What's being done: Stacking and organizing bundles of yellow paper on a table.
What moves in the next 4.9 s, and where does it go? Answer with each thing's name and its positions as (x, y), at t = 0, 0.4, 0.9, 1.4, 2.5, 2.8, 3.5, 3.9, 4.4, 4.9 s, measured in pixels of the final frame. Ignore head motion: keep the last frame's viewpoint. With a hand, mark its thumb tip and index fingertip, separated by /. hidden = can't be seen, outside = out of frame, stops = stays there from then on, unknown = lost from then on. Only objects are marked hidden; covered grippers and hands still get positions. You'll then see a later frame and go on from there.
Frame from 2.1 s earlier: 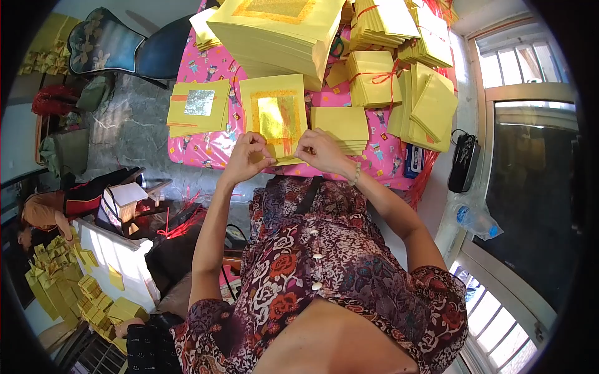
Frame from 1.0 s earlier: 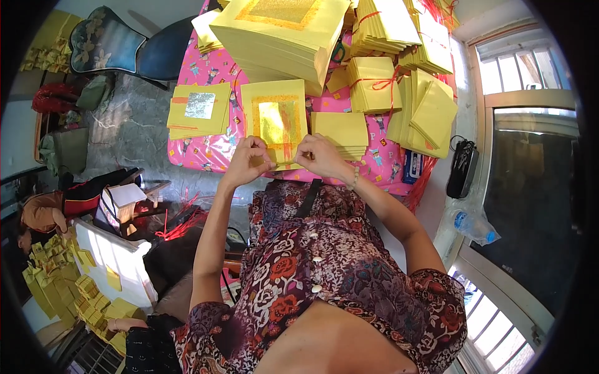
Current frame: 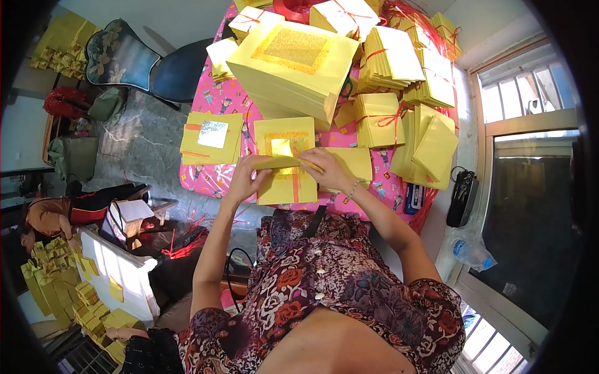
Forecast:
yellow paper sheet with gold foil: (285, 154) (286, 141) stops
left hand: (271, 173)/(269, 160) (268, 154)/(260, 146) (267, 154)/(252, 139) (266, 154)/(251, 137) (266, 148)/(264, 145) (283, 154)/(279, 142) (286, 157)/(278, 142) (287, 158)/(279, 143) (278, 160)/(264, 143) (272, 159)/(264, 142)
right hand: (303, 172)/(298, 157) (304, 147)/(309, 141) (302, 144)/(314, 150) (306, 142)/(314, 148) (305, 139)/(314, 145) (306, 138)/(315, 143) (300, 156)/(306, 154) (295, 161)/(301, 158) (293, 160)/(302, 156) (289, 159)/(299, 150)

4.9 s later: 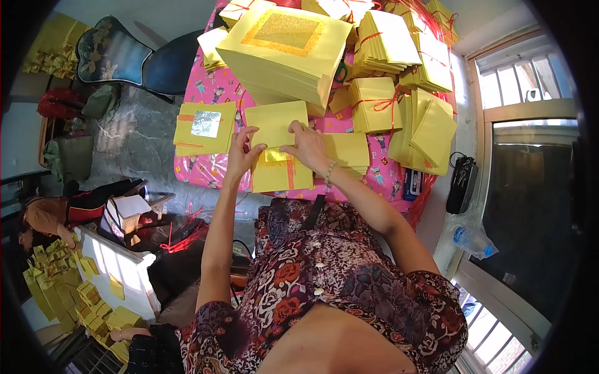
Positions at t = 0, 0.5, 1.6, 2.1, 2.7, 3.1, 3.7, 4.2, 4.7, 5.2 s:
yellow paper sheet with gold foil: (277, 124) (275, 123) (334, 148) (339, 148) stops
yellow paper sheet with gold foil: (283, 172) (283, 172) (283, 172) (283, 172) (279, 143) (279, 143) (279, 143) (279, 143) (278, 156) (277, 140)
left hand: (264, 147)/(256, 130) (253, 136)/(236, 124) (326, 185)/(333, 162) (334, 188)/(338, 161) (279, 191)/(279, 174) (277, 189)/(275, 177) (278, 181)/(275, 177) (278, 180)/(274, 175) (259, 183)/(262, 163) (261, 159)/(258, 151)
right hand: (282, 146)/(292, 136) (282, 146)/(287, 131) (348, 161)/(363, 156) (352, 161)/(365, 158) (301, 188)/(301, 176) (299, 182)/(304, 178) (299, 177)/(303, 177) (302, 179)/(302, 173) (304, 183)/(298, 174) (298, 150)/(302, 146)

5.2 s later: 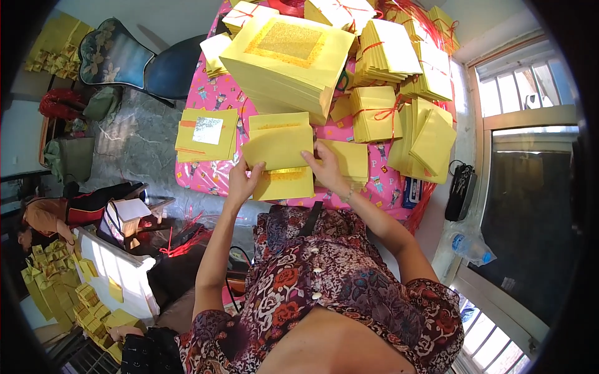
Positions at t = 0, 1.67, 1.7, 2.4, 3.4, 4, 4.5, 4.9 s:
left hand: (263, 167)/(260, 158) (261, 163)/(255, 144) (259, 162)/(254, 144) (283, 169)/(271, 155) (284, 170)/(272, 155) (264, 173)/(263, 159) (260, 170)/(255, 154) (259, 162)/(270, 149)
right hand: (299, 158)/(303, 155) (300, 154)/(313, 159) (301, 154)/(313, 159) (301, 153)/(312, 159) (296, 169)/(301, 167) (300, 169)/(304, 168) (289, 169)/(296, 153) (291, 164)/(296, 148)

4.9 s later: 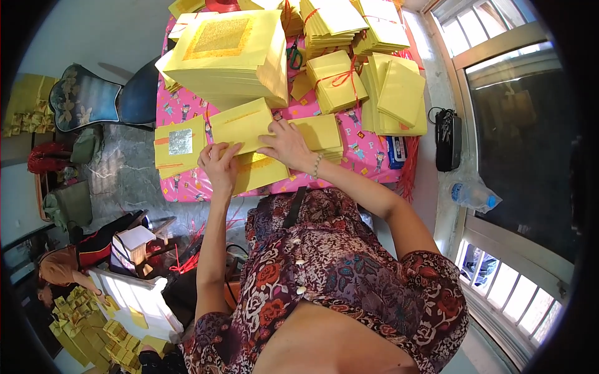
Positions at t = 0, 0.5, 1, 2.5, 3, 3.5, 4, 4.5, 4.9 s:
yellow paper sheet with gold foil: (243, 132) (303, 127) (310, 135) stops
yellow paper sheet with gold foil: (259, 173) (259, 173) (259, 173) (244, 143) (244, 144) (244, 145) (243, 144) (242, 153) (239, 141)
left hand: (232, 159)/(239, 144) (290, 160)/(299, 136) (300, 159)/(304, 135) (258, 188)/(254, 176) (258, 181)/(255, 175) (258, 180)/(255, 177) (257, 180)/(254, 176) (235, 180)/(236, 166) (233, 158)/(226, 149)
right hand: (263, 153)/(264, 136) (321, 130)/(328, 119) (330, 140)/(337, 130) (280, 180)/(281, 171) (278, 173)/(282, 169) (278, 173)/(282, 169) (278, 172)/(279, 166) (282, 178)/(278, 171) (267, 145)/(272, 137)

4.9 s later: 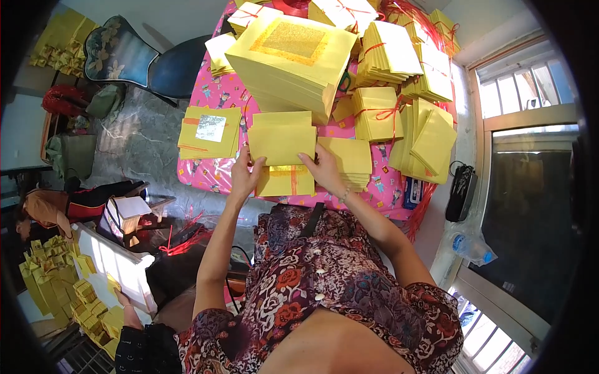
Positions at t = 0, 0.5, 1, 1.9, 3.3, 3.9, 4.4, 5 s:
yellow paper sheet with gold foil: (282, 146) (282, 146) (282, 146) (283, 145) (282, 144) (282, 145) (280, 137) (342, 156)
left hand: (263, 159)/(258, 149) (262, 160)/(248, 141) (262, 158)/(251, 141) (263, 156)/(260, 146) (282, 165)/(267, 152) (264, 165)/(258, 155) (250, 151)/(240, 143) (296, 168)/(292, 151)
right hand: (300, 156)/(306, 150) (299, 153)/(310, 156) (299, 151)/(312, 156) (299, 150)/(312, 156) (292, 164)/(298, 161) (294, 166)/(300, 158) (293, 165)/(296, 152) (363, 163)/(370, 150)

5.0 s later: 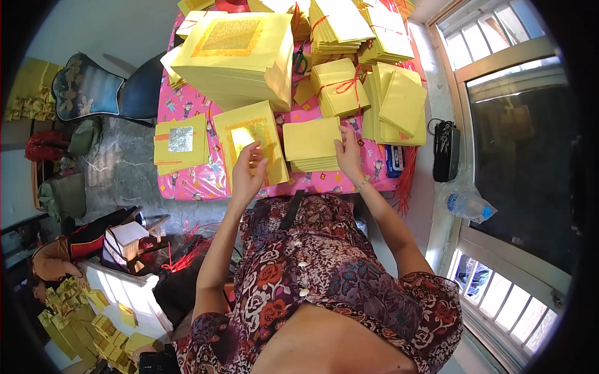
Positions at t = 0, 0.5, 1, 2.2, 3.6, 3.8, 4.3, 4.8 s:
yellow paper sheet with gold foil: (250, 142) (251, 144) (250, 144) (250, 145) (247, 132) stops
left hand: (265, 160)/(259, 144) (262, 189)/(257, 175) (257, 187)/(256, 181) (246, 182)/(244, 170) (231, 138)/(214, 133) (230, 138)/(214, 132) stops
right hand: (336, 140)/(341, 126) (338, 138)/(344, 130) (282, 177)/(284, 168) (278, 165)/(279, 159) (260, 127)/(273, 130) stops

